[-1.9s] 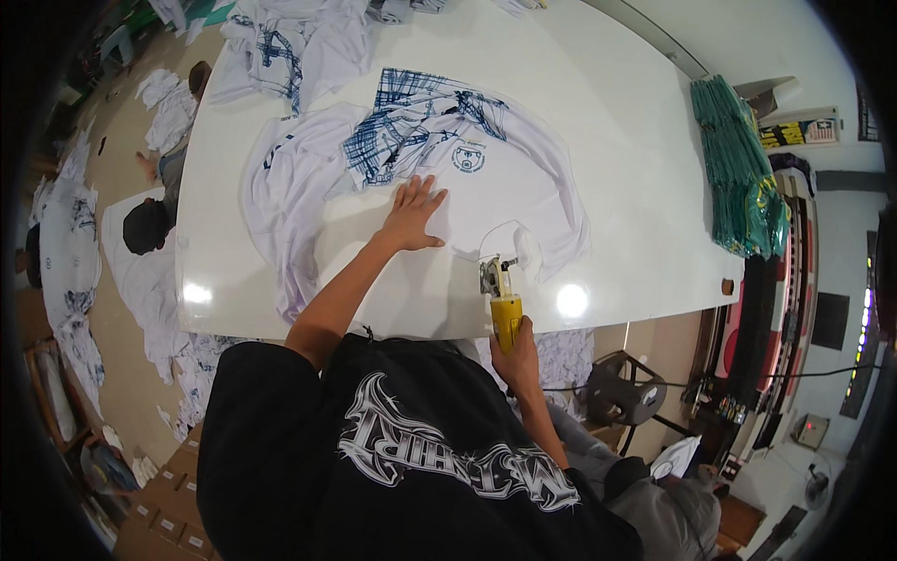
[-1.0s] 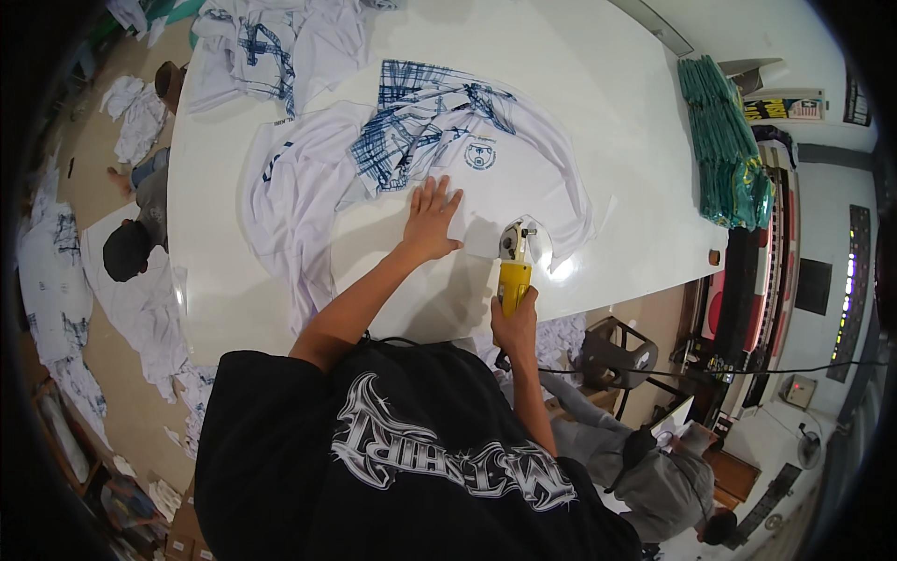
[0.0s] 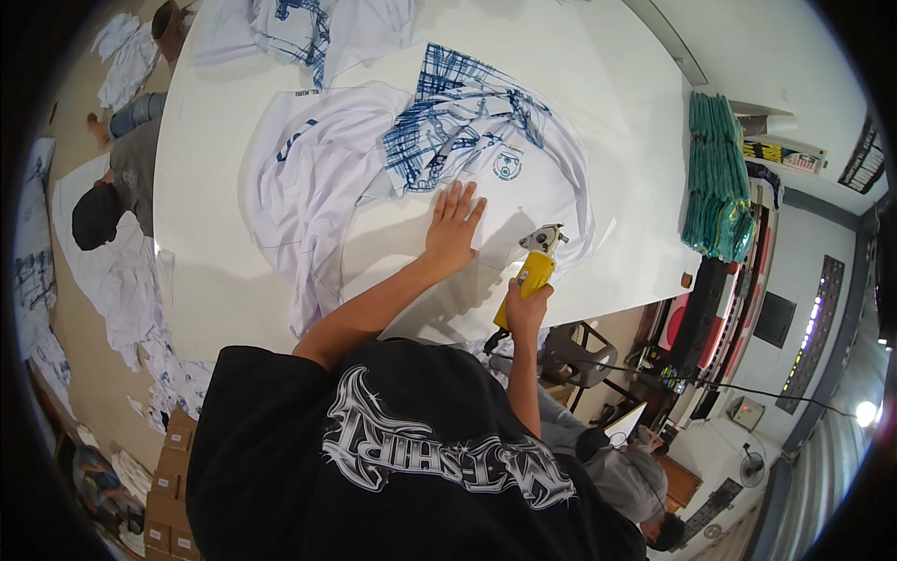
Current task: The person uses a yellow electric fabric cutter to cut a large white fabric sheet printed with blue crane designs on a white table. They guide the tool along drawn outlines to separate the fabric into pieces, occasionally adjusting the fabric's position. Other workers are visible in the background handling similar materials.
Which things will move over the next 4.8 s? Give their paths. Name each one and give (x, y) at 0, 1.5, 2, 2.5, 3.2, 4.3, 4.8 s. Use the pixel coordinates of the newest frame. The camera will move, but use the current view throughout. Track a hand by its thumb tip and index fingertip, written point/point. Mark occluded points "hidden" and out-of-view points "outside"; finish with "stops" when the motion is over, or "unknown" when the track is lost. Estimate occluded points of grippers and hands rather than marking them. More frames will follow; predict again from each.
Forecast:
yellow electric fabric cutter: (534, 268) (569, 318) (584, 276) (580, 232) (593, 296) (603, 283) (571, 305)
white fabric with blue crane print: hidden (492, 161) (486, 170) (238, 438) hidden hidden hidden
white fabric with 131 badge: (311, 182) (311, 182) (311, 182) (311, 182) (400, 142) (594, 121) (511, 156)
right hand: (514, 282)/(539, 286) (558, 328)/(568, 326) (577, 289)/(581, 280) (575, 245)/(579, 229) (587, 307)/(592, 298) (596, 299)/(603, 295) (567, 331)/(581, 314)

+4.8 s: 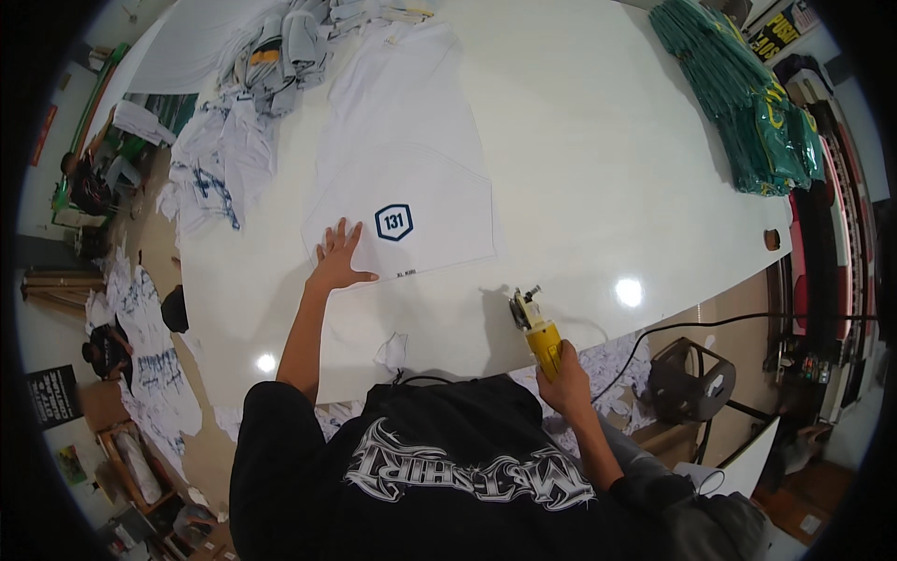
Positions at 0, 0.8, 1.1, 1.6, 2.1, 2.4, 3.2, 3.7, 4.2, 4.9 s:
yellow electric fabric cutter: (540, 335) (523, 275) (519, 267) (516, 243) (516, 199) (517, 221) (494, 267) (476, 255) (439, 219) (395, 182)
white fabric with 131 badge: (399, 203) (395, 205) (395, 206) (395, 207) (397, 207) (376, 237) (354, 265) stops
right hand: (540, 368)/(563, 342) (524, 308)/(543, 285) (519, 299)/(538, 276) (513, 274)/(534, 259) (511, 228)/(532, 215) (519, 254)/(538, 231) (514, 292)/(514, 255) (495, 283)/(498, 246) (460, 245)/(462, 214) (423, 200)/(417, 171)

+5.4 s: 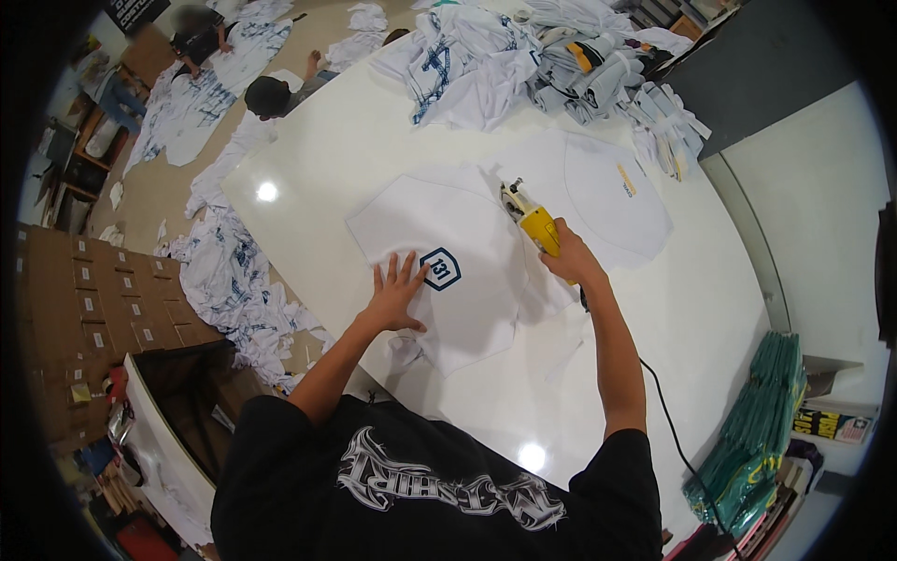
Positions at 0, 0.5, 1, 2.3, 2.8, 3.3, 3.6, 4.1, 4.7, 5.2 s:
yellow electric fabric cutter: (534, 223) (497, 174) (493, 325) (479, 261) (468, 230) (448, 206) (442, 196) (433, 182) (484, 242) (446, 328)
white fabric with 131 badge: (433, 259) (419, 257) (388, 256) (385, 262) (385, 259) (386, 259) (387, 259) (387, 258) (339, 200) (322, 220)
right hand: (545, 256)/(556, 229) (510, 206)/(520, 185) (489, 357)/(514, 334) (480, 294)/(500, 269) (476, 262)/(491, 236) (459, 237)/(473, 213) (450, 227)/(466, 202) (438, 213)/(457, 190) (479, 272)/(502, 253) (441, 358)/(466, 335)

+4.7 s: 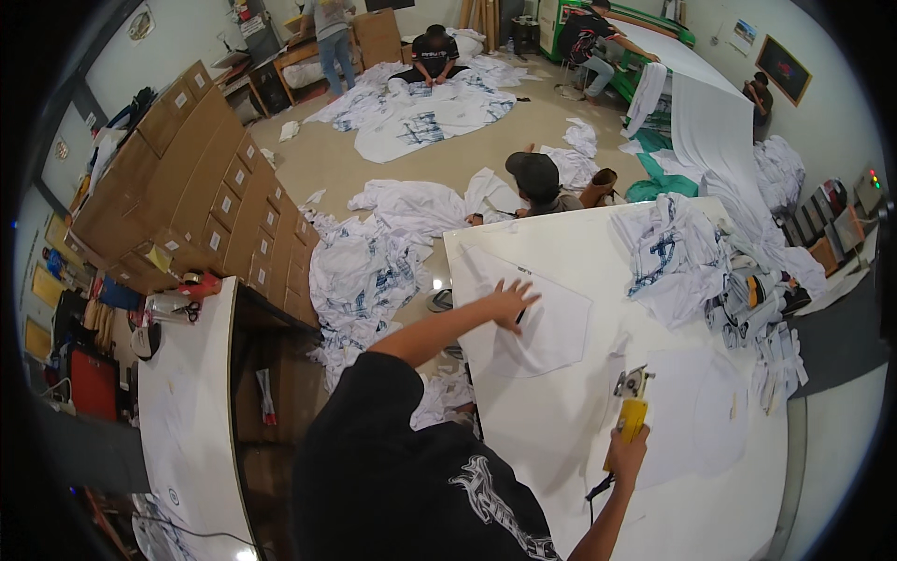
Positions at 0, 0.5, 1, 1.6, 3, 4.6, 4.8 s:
yellow electric fabric cutter: (631, 414) (568, 463) (563, 432) (576, 401) (602, 344) (553, 458) (558, 446)
white fabric with 131 badge: (533, 316) (514, 324) (516, 332) hidden (509, 326) (538, 318) (537, 318)
left hand: (512, 335)/(537, 294) (511, 373)/(525, 316) (511, 383)/(530, 326) unknown
right hand: (616, 434)/(637, 427) (552, 483)/(579, 474) (546, 455)/(572, 449) (560, 422)/(584, 417) (586, 364)/(607, 367) (533, 476)/(564, 473) (537, 465)/(567, 461)

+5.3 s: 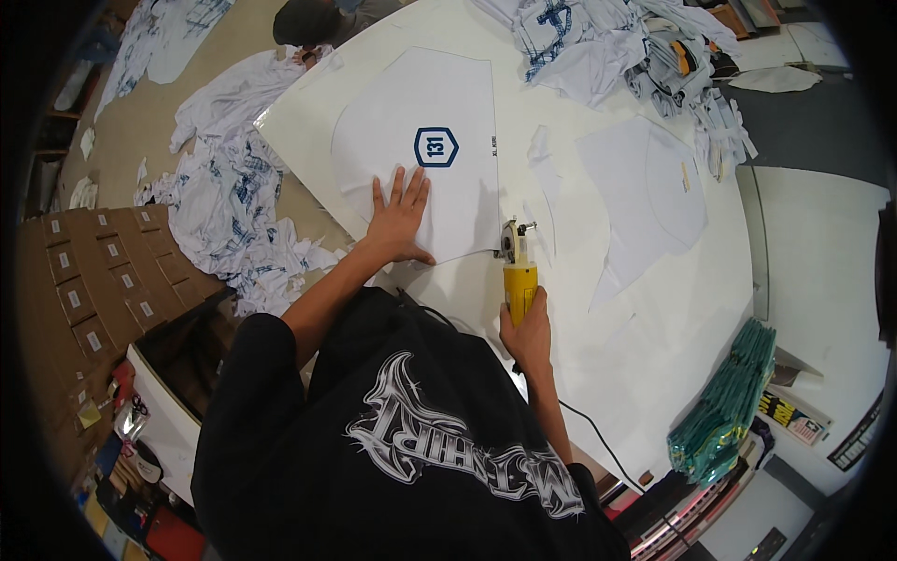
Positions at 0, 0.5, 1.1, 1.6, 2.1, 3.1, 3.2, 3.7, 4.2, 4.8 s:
yellow electric fabric cutter: (519, 276) (521, 233) (520, 182) (520, 138) (518, 96) (593, 252) (609, 277) (601, 399) (605, 388) (591, 361)
white fabric with 131 badge: (423, 153) (423, 154) hidden hidden (422, 155) (167, 226) hidden hidden hidden hidden
white fabric with Civil Engineer print: (643, 194) (643, 194) (643, 194) (643, 194) (643, 194) (643, 194) (643, 194) (656, 196) (527, 218) (520, 243)
right hand: (507, 307)/(535, 287) (511, 265)/(538, 247) (513, 216)/(537, 203) (513, 173)/(537, 160) (511, 126)/(537, 116) (583, 268)/(595, 259) (594, 294)/(604, 288) (591, 400)/(592, 402) (595, 394)/(598, 393) (581, 385)/(601, 372)

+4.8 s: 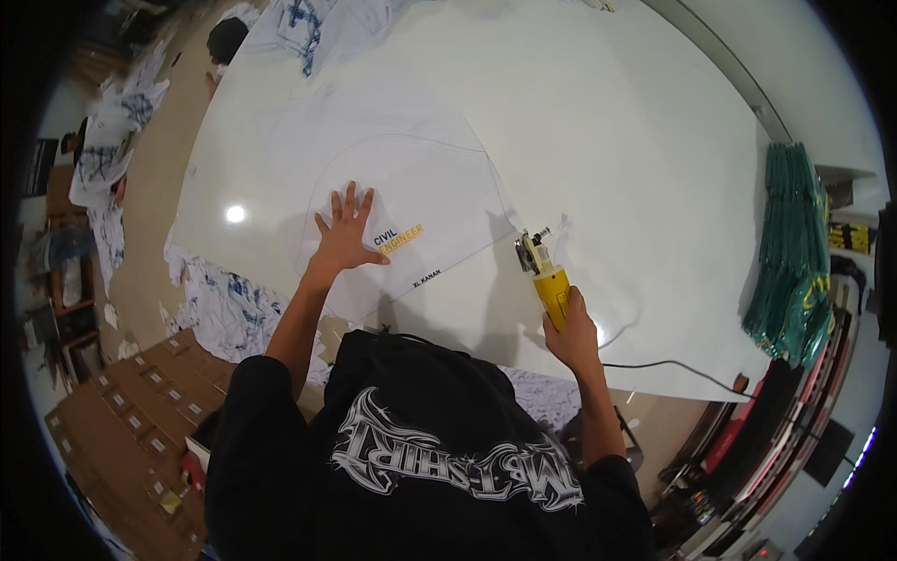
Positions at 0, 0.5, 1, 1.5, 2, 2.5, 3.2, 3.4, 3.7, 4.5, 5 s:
yellow electric fabric cutter: (548, 283) (546, 257) (539, 239) (527, 205) (519, 168) (612, 339) (516, 337) (478, 336) (433, 336) (450, 295) (492, 246)
white fabric with Civil Engineer print: (397, 203) (393, 208) (391, 207) (389, 208) (393, 205) (443, 162) (485, 150) (462, 153) (434, 160) stops
left hand: (381, 267)/(368, 190) (384, 273)/(369, 195) (384, 273)/(371, 195) (387, 273)/(372, 195) (393, 257)/(373, 186) (538, 130)/(528, 96) (440, 230)/(447, 161) (405, 230)/(415, 160) (373, 240)/(389, 167) stops
right hand: (548, 316)/(570, 289) (549, 290)/(570, 259) (543, 275)/(563, 243) (532, 240)/(550, 213) (524, 204)/(546, 181) (599, 357)/(603, 344) (492, 372)/(533, 357) (455, 374)/(498, 357) (412, 369)/(455, 357) (420, 322)/(463, 316) (462, 278)/(500, 269)

